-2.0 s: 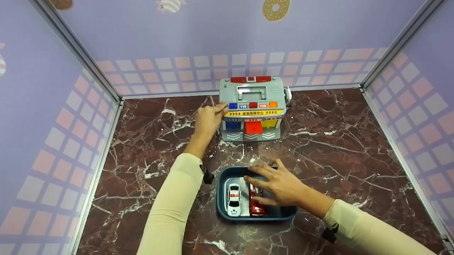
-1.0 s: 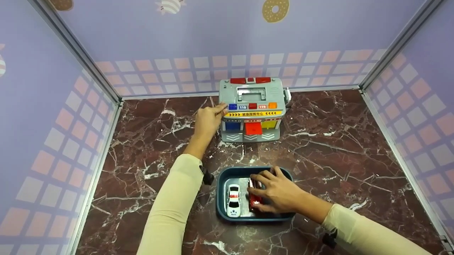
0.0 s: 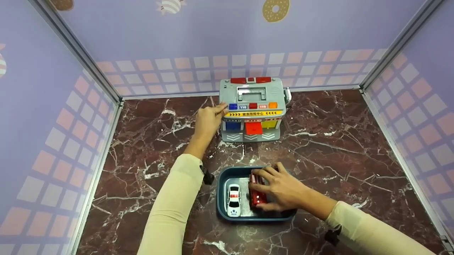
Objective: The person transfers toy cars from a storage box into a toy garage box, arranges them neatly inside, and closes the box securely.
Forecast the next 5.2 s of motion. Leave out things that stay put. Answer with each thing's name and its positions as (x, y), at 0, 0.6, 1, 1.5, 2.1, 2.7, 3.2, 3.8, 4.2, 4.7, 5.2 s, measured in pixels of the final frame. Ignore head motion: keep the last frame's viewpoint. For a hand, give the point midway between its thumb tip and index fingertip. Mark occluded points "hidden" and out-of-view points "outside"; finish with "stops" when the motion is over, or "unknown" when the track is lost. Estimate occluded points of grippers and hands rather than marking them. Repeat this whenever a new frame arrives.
red toy fire truck: (258, 190) (261, 179) (265, 170) (269, 159) (274, 149) (270, 150) (260, 150) (256, 149) (255, 148) (253, 145) (251, 144)
right hand: (249, 193) (254, 181) (258, 171) (261, 159) (267, 146) (263, 148) (254, 149) (249, 147) (250, 150) (251, 146) (252, 143)

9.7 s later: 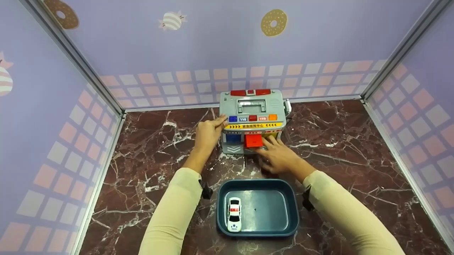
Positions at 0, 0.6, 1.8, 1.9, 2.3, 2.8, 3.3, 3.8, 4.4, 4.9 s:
right hand: (254, 154) (254, 153) (258, 152) (258, 153) (259, 153) (255, 150) (258, 152) (261, 153) (261, 153) (259, 144)

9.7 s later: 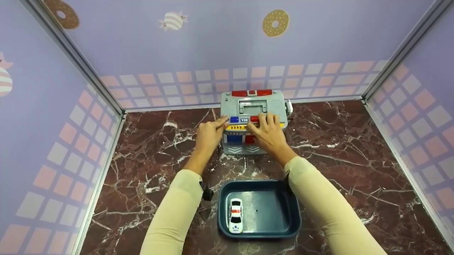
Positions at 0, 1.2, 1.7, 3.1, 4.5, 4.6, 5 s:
right hand: (250, 127) (251, 127) (251, 131) (231, 133) (235, 133) stops

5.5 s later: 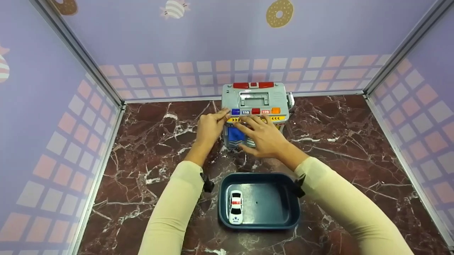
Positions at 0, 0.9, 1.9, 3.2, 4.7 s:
white toy police car: (236, 207) (236, 207) (236, 207) (235, 205) (246, 190)
right hand: (234, 132) (242, 159) (234, 191) (228, 206) (239, 192)

